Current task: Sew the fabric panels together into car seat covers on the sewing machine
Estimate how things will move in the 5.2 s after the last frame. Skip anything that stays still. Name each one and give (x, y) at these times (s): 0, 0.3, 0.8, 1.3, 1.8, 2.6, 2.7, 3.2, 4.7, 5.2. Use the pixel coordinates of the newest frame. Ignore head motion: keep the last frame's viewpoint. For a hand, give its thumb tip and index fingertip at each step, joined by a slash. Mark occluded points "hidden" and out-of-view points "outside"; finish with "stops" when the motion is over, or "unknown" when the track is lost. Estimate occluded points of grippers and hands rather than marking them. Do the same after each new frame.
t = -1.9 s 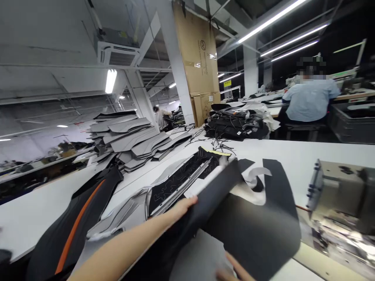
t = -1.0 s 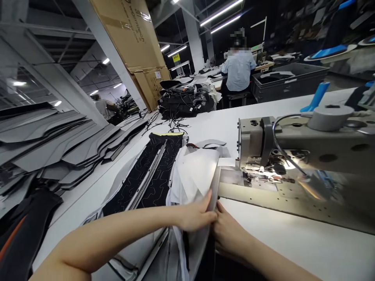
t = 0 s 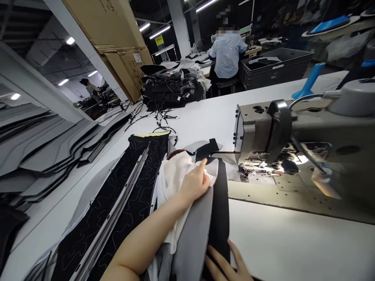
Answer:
grey and black quilted seat cover: (141, 219) (139, 224) (159, 222) (165, 220) (163, 223) (165, 227) (166, 228) (165, 218) (165, 208) (158, 223)
black curved fabric panel: (219, 226) (220, 230) (242, 259) (252, 253) (253, 253) (253, 250) (253, 252) (247, 255) (251, 276) (251, 272)
left hand: (205, 176)/(204, 159) (210, 175)/(212, 164) (240, 183)/(242, 175) (244, 189)/(246, 178) (243, 186)/(244, 179) (248, 181)/(247, 179) (253, 185)/(249, 181) (242, 222)/(245, 188) (259, 202)/(249, 178) (156, 265)/(163, 244)
right hand: (209, 274)/(199, 266) (209, 267)/(203, 252) (230, 266)/(225, 252) outside/(226, 272) outside/(223, 272) outside/(228, 274) outside/(230, 279) outside (257, 268)/(246, 258) unknown

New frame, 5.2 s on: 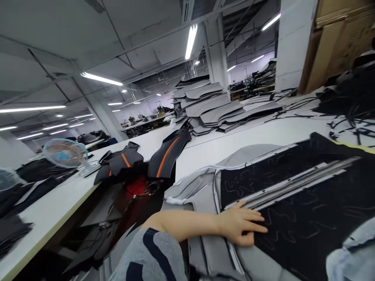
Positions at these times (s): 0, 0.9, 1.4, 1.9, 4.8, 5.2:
grey and black quilted seat cover: (270, 215) (320, 237) (346, 252) (374, 246) (366, 229) outside
left hand: (250, 233)/(261, 231) outside unknown

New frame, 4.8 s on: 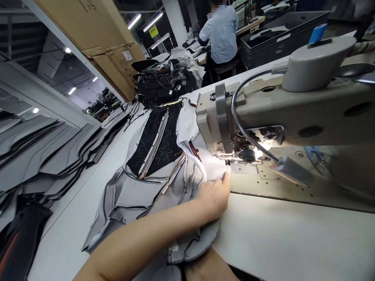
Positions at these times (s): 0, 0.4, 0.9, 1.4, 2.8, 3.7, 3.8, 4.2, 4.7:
grey and black quilted seat cover: (161, 180) (163, 177) (166, 176) (166, 174) (165, 159) stops
black curved fabric panel: (190, 272) (196, 261) (194, 258) (218, 258) (230, 236) (205, 236) (202, 234) (197, 239) (196, 229)
left hand: (220, 195)/(226, 172) (222, 218)/(225, 182) (217, 198)/(225, 174) (215, 215)/(225, 183) (211, 185)/(225, 176) (193, 192)/(210, 174) (191, 181)/(210, 173) (217, 196)/(226, 184) (220, 181)/(228, 175)
right hand: (178, 263)/(176, 254) (196, 254)/(191, 251) (212, 257)/(199, 249) (233, 250)/(213, 237) (240, 227)/(220, 211) (227, 235)/(205, 221) (226, 237)/(206, 226) (214, 228)/(201, 216) (217, 218)/(200, 203)

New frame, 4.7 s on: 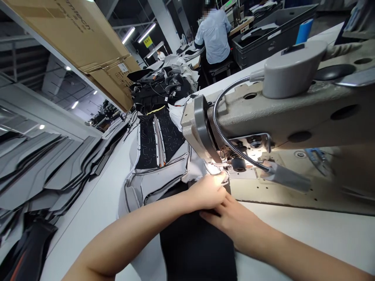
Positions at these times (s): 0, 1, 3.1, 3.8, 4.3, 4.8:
black curved fabric panel: (196, 244) (200, 253) (210, 242) (211, 239) (216, 246) (211, 255)
left hand: (219, 189)/(227, 181) (220, 189)/(226, 183) (223, 189)/(228, 176) (223, 190)/(228, 179) (222, 192)/(222, 172) (222, 208)/(225, 178)
right hand: (218, 229)/(199, 214) (219, 246)/(201, 229) (242, 179)/(233, 175) (240, 178)/(231, 174) (239, 180)/(228, 171) (233, 237)/(214, 221)

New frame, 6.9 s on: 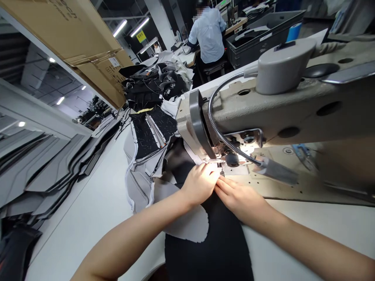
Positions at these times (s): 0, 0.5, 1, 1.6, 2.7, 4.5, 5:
grey and black quilted seat cover: (155, 156) (154, 159) (154, 157) (153, 159) (151, 159) (122, 221) (131, 203)
black curved fabric panel: (220, 230) (198, 210) (158, 222) (221, 232) (213, 227) (212, 240) (194, 227)
left hand: (217, 179)/(219, 178) (225, 219)/(213, 226) (173, 161)/(185, 183) (205, 174)/(209, 169) (215, 172)/(218, 171) (199, 219)/(208, 192) (199, 166)/(203, 161)
right hand: (226, 193)/(213, 185) (227, 177)/(222, 172) (223, 173)/(221, 175) (232, 190)/(220, 183) (226, 192)/(214, 177) (189, 241)/(179, 236) (217, 205)/(194, 198)

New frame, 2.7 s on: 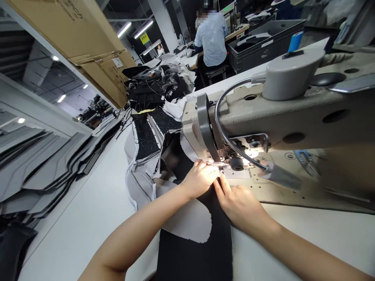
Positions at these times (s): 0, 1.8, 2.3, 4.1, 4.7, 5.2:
grey and black quilted seat cover: (152, 160) (122, 222) (131, 203) (135, 198) (129, 202) (131, 212)
black curved fabric panel: (214, 230) (212, 244) (194, 230) (190, 233) (188, 220) (202, 236)
left hand: (217, 175)/(220, 174) (200, 221)/(210, 194) (201, 168)/(204, 163) (217, 181)/(223, 180) (163, 184)/(180, 171) (192, 216)/(195, 218)
right hand: (227, 195)/(216, 180) (189, 244)/(179, 239) (218, 208)/(195, 200) (202, 217)/(189, 212) (212, 222)/(189, 215) (224, 218)/(224, 223)

